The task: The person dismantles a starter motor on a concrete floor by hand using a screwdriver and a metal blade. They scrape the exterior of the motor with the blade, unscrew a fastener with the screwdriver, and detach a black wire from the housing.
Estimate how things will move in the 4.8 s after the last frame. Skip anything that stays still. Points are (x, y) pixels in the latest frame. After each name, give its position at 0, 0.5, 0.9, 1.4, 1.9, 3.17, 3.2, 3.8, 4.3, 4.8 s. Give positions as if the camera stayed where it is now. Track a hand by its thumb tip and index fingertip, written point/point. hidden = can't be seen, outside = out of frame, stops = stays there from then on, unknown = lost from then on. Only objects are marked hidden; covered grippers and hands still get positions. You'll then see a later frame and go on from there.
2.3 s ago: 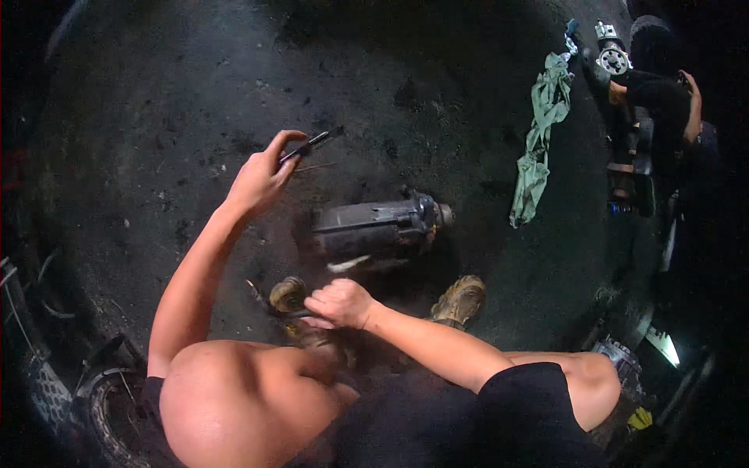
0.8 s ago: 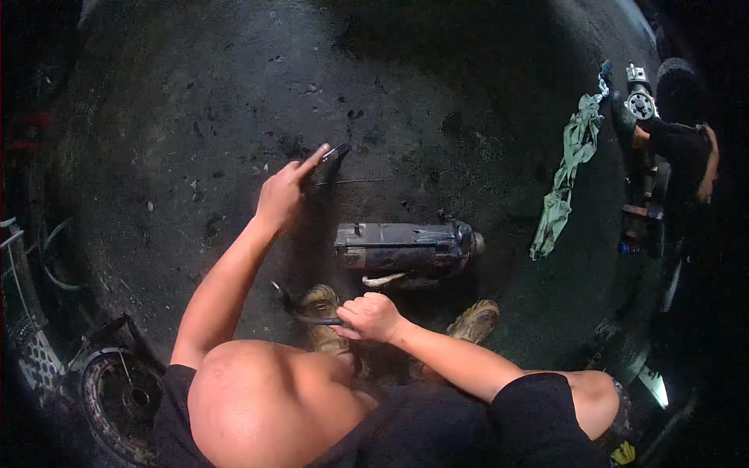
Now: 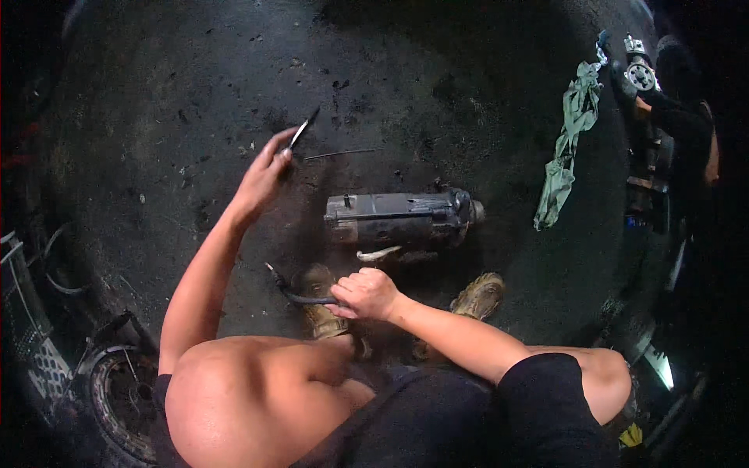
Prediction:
metal blade: (300, 133) (300, 138) (298, 113) (300, 110) (285, 127) (285, 137) (286, 139) (308, 100) (287, 131) (285, 144)
left hand: (288, 158)/(295, 131) (282, 164)/(304, 126) (286, 128)/(294, 112) (278, 139)/(296, 110) (280, 145)/(284, 118) (282, 158)/(284, 136) (281, 156)/(280, 140) (288, 125)/(301, 96) (269, 158)/(291, 121) (268, 169)/(268, 154)

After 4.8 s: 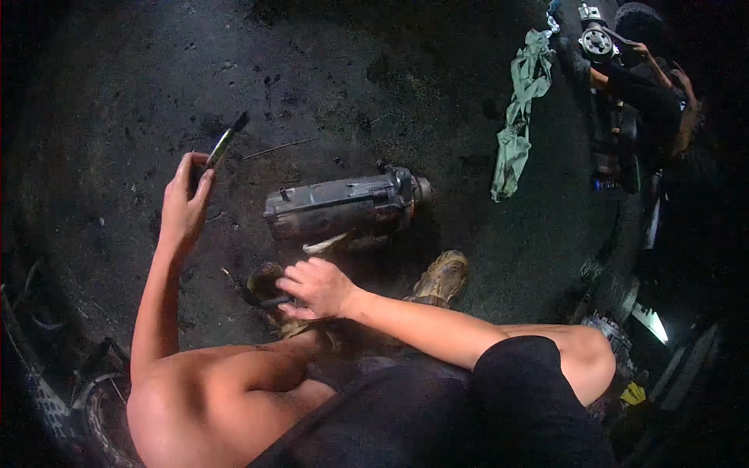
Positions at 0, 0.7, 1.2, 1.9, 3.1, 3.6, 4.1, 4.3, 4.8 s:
metal blade: (221, 146) (350, 150) (436, 200) (418, 194) (407, 192) stops
black wire: (267, 303) (286, 302) stops
left hand: (207, 173)/(206, 158) (284, 247)/(291, 208) (248, 228)/(252, 201) (256, 219)/(260, 197) (254, 217)/(257, 198) stops
right hand: (281, 305)/(286, 287) (334, 167)/(338, 179) (455, 228)/(442, 189) (449, 231)/(423, 191) (440, 231)/(422, 193) (431, 216)/(417, 183) (432, 228)/(415, 192) stops

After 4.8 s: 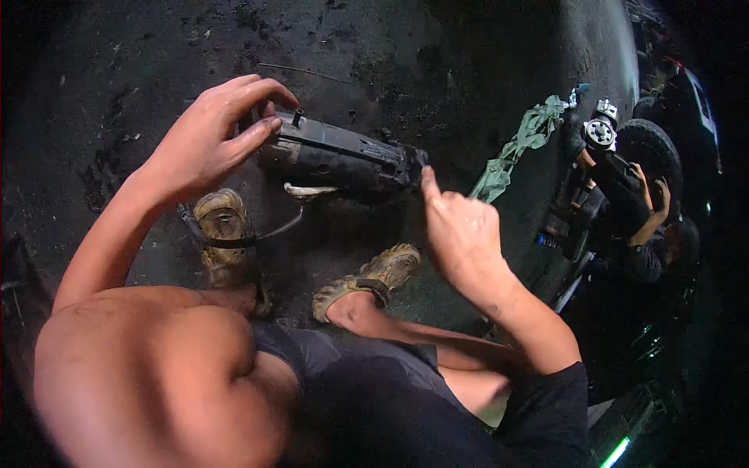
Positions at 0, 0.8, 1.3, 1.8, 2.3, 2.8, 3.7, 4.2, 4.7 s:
metal blade: (421, 170) (404, 205) (419, 197) (422, 178) (419, 176) (423, 213) (415, 227) (416, 225) (418, 219)
left hand: (274, 118)/(284, 104) (276, 126)/(286, 109) (275, 127)/(283, 111) (272, 126)/(281, 110) (269, 128)/(277, 113) (272, 131)/(279, 116) (276, 136)/(285, 120) stops
right hand: (437, 212)/(433, 172) (399, 251)/(401, 203) (412, 218)/(415, 186) (421, 211)/(419, 189) (421, 206)/(419, 193) (426, 238)/(420, 216) (408, 244)/(411, 225) (412, 243)/(407, 221) (414, 243)/(412, 218)

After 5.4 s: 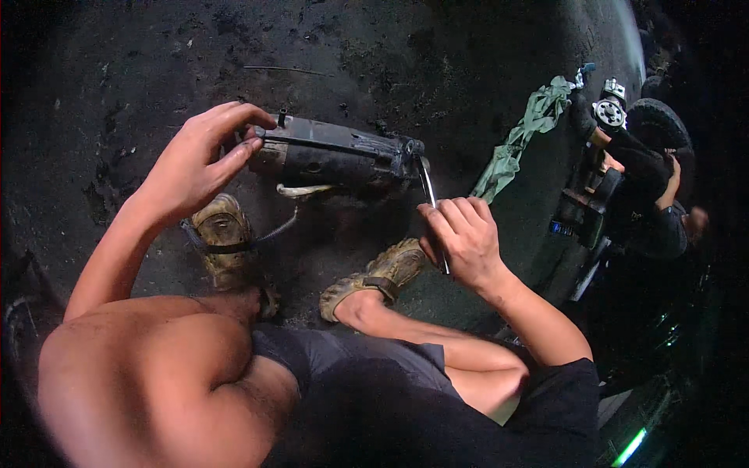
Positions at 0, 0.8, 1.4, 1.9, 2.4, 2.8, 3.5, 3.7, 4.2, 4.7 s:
metal blade: (432, 208) (423, 214) (449, 204) (407, 178) (262, 50) (217, 42) (277, 82) (298, 98) (355, 145) (352, 148)
left hand: (253, 143)/(261, 127) (249, 144)/(254, 130) (249, 144)/(253, 130) (305, 179)/(318, 181) (245, 96)/(251, 88) (191, 65)/(185, 52) (278, 161)/(299, 131) (301, 172)/(322, 146) (318, 142)/(342, 115) (300, 168)/(335, 147)
right hand: (426, 238)/(426, 211) (421, 244)/(422, 224) (442, 226)/(439, 210) (394, 215)/(392, 173) (313, 199)/(294, 125) (552, 208)/(551, 191) (508, 227)/(507, 210) (494, 213)/(494, 197) (481, 212)/(480, 196) (475, 227)/(475, 210)

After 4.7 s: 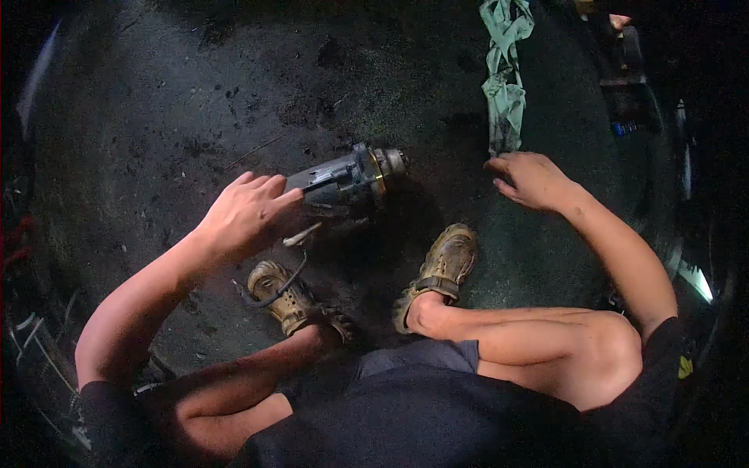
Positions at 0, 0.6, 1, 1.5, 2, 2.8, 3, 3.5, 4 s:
left hand: (284, 223)/(295, 195) (291, 217)/(298, 189) (297, 224)/(299, 198) (289, 197)/(290, 168) (302, 143)/(301, 136) (324, 121)/(332, 126) (337, 123)/(354, 113) (335, 124)/(347, 123) (325, 137)/(346, 122)

